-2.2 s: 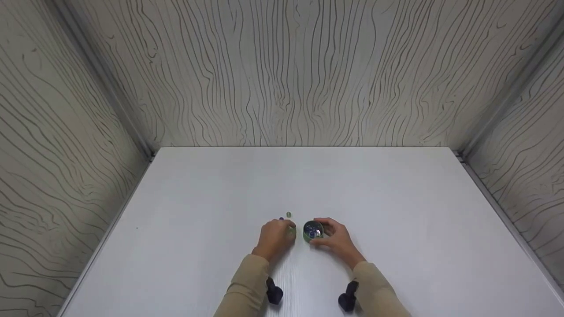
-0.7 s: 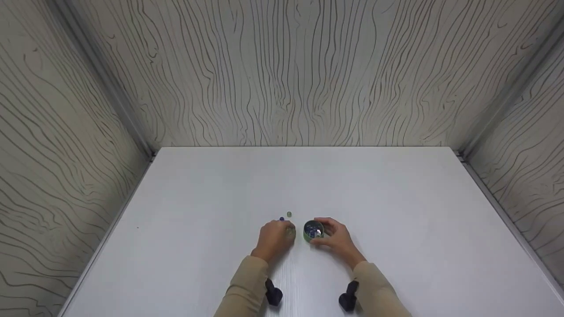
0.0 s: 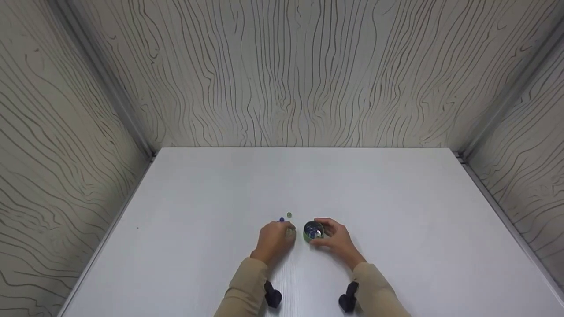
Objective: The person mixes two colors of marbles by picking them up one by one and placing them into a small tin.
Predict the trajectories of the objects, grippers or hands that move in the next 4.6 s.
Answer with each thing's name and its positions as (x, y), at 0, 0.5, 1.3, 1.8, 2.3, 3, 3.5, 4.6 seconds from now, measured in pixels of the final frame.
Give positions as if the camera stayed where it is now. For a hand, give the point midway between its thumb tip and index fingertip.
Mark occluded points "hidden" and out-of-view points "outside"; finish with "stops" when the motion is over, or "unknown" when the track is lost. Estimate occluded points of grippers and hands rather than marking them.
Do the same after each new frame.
green marble: (293, 232) (294, 231) (297, 229) (298, 227) (301, 224) (304, 222) (307, 222) (310, 224)
left hand: (300, 239) (301, 238) (304, 236) (306, 233) (308, 231) (312, 229) (314, 229) (318, 230)

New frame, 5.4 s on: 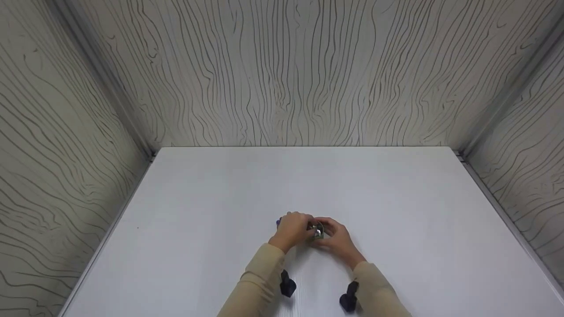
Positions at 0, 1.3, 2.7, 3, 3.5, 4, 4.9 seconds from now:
left hand: (321, 234) (319, 235) (300, 237) (296, 238) (292, 239) stops

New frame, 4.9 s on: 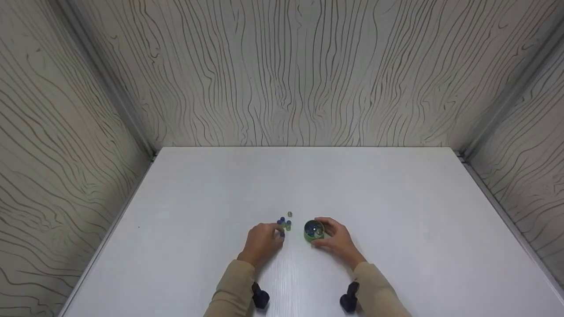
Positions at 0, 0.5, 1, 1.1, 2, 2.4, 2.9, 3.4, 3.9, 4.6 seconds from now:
blue marble: (282, 233) (283, 235) (283, 235) (284, 235) (289, 235) (293, 232) (297, 232) (301, 230) (305, 228) (308, 227)
left hand: (289, 242) (289, 244) (290, 243) (290, 243) (296, 241) (300, 240) (304, 240) (308, 238) (311, 237) (315, 236)

